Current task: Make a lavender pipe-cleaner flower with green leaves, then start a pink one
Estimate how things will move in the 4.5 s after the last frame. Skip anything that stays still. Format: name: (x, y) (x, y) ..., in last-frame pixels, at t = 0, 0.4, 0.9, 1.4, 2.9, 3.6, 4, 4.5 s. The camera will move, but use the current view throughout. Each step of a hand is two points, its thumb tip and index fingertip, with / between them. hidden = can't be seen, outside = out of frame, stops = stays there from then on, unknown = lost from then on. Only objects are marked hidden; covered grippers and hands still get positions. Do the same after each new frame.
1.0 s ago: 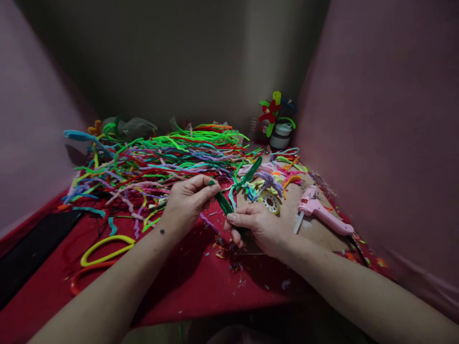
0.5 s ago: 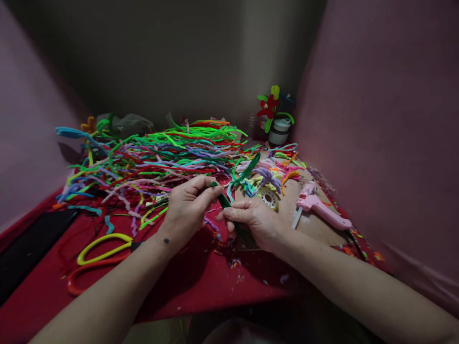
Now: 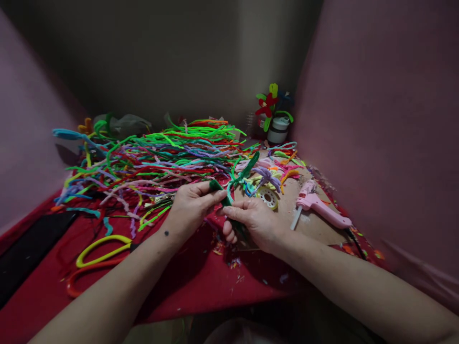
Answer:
dark green pipe-cleaner leaf: (225, 200) (222, 200) (220, 189) (222, 184) (257, 163) stops
bunch of long dark green pipe cleaners: hidden hidden hidden hidden (188, 151) (189, 134) (238, 157) (246, 175)
left hand: (229, 194)/(223, 202) (219, 185)/(216, 191) (230, 196)/(220, 208) (232, 198)/(233, 202) (168, 159)/(175, 158) (164, 142)/(165, 144) (204, 178)/(204, 178) (212, 187)/(214, 183)
right hand: (222, 209)/(223, 220) (220, 211)/(219, 223) (223, 207)/(223, 220) (222, 211)/(224, 220) (218, 252)/(221, 257) (218, 251)/(220, 258) (221, 189)/(217, 188) (233, 177)/(231, 179)

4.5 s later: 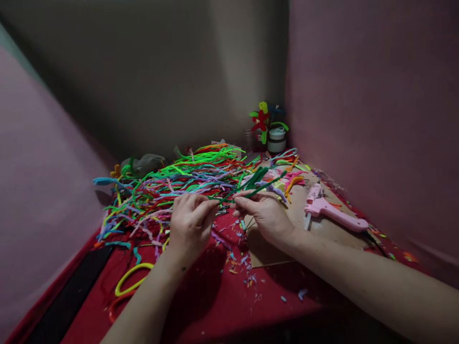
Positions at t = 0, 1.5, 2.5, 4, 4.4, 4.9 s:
bunch of long dark green pipe cleaners: (247, 192) (239, 199) (237, 197) (246, 193) (241, 196) (211, 216)
left hand: (219, 208)/(221, 204) (238, 216)/(238, 215) (232, 211)/(230, 218) (226, 215)/(229, 220) (212, 219)/(214, 228) (179, 246)/(177, 229)
right hand: (235, 197)/(234, 198) (236, 210)/(239, 206) (234, 208)/(235, 207) (233, 209)/(237, 221) (224, 219)/(219, 223) (213, 202)/(219, 211)

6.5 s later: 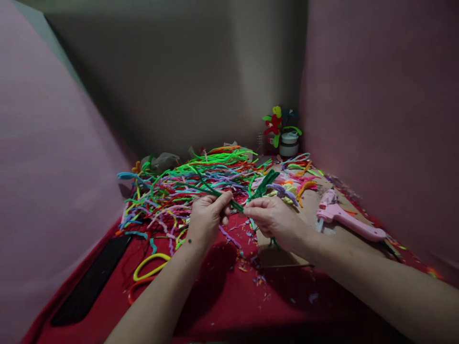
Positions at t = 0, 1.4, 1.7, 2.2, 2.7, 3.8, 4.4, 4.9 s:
bunch of long dark green pipe cleaners: (235, 204) (229, 211) (235, 213) (216, 209) (207, 206) (218, 204) (224, 212) (227, 212)
left hand: (233, 191)/(230, 207) (227, 206)/(227, 206) (238, 214)/(236, 219) (216, 200)/(210, 209) (211, 198)/(204, 209) (233, 207)/(222, 221) (226, 198)/(220, 205) (230, 201)/(229, 204)
right hand: (242, 212)/(249, 217) (240, 226)/(245, 233) (238, 225)/(240, 230) (237, 235)/(245, 241) (238, 233)/(235, 239) (228, 235)/(230, 234) (230, 220)/(231, 224) (230, 222)/(231, 226)

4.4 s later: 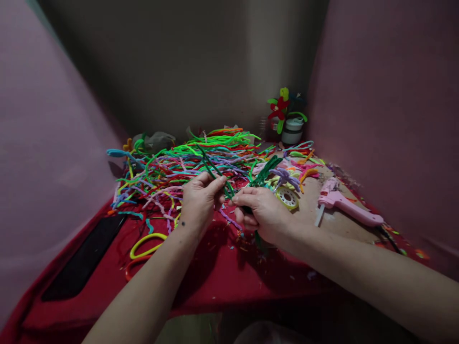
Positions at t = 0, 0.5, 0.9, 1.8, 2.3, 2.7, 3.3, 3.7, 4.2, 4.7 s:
bunch of long dark green pipe cleaners: (228, 192) (230, 192) (224, 200) (224, 198) (223, 198) (231, 179) (230, 191) (235, 187) stops
left hand: (230, 179)/(223, 186) (234, 181)/(232, 185) (213, 173)/(208, 175) (195, 170)/(191, 163) (188, 172)/(180, 163) (228, 177)/(228, 179) (229, 176)/(224, 180) (238, 182)/(231, 189) (235, 183)/(236, 190) (232, 192)/(236, 193)
right hand: (234, 200)/(236, 204) (234, 203)/(235, 206) (231, 216)/(236, 222) (232, 216)/(240, 221) (233, 215)/(238, 220) (237, 191)/(238, 196) (235, 209)/(235, 212) (237, 198)/(237, 203) (245, 191)/(245, 193) (245, 196)/(245, 198)

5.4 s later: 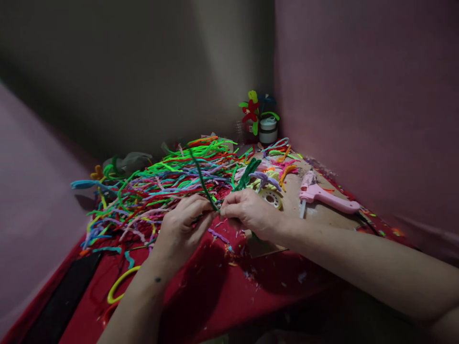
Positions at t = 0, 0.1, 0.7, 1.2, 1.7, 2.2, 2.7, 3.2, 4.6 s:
bunch of long dark green pipe cleaners: (214, 204) (213, 206) (207, 234) (214, 209) (213, 210) (211, 204) (215, 207) (208, 216) (219, 234)
left hand: (215, 214)/(217, 219) (215, 216)/(215, 224) (214, 226)/(206, 238) (217, 230)/(217, 232) (223, 218)/(212, 227) (211, 200)/(200, 216) (214, 209)/(210, 217) (200, 215)/(194, 220) (202, 217)/(199, 223)
right hand: (222, 215)/(224, 219) (224, 215)/(226, 222) (219, 237)/(222, 243) (225, 224)/(235, 241) (226, 213)/(230, 224) (219, 214)/(225, 226) (220, 215)/(225, 222) (230, 226)/(231, 232) (224, 220)/(226, 232)

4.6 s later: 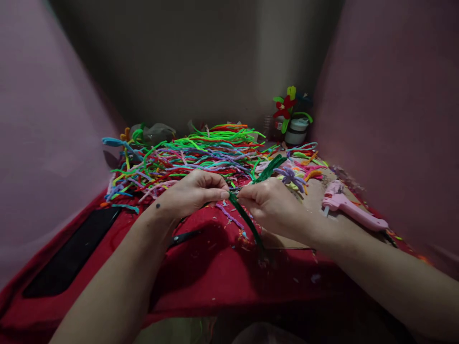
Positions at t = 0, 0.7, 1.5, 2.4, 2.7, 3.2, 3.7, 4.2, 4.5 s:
bunch of long dark green pipe cleaners: (244, 215) (257, 215) (255, 219) (246, 203) (237, 200) (235, 200) (238, 192) stops
left hand: (231, 195)/(226, 200) (236, 190)/(232, 193) (246, 186)/(246, 189) (244, 182)/(239, 192) (236, 180)/(231, 181) (225, 172)/(219, 180) (238, 183)/(226, 193) (249, 191)/(242, 201) (248, 187)/(234, 195)
right hand: (249, 203)/(250, 215) (239, 200)/(244, 215) (238, 199)/(238, 205) (239, 207)/(235, 209) (239, 213)/(236, 217) (239, 212)/(236, 218) (241, 209)/(238, 214) stops

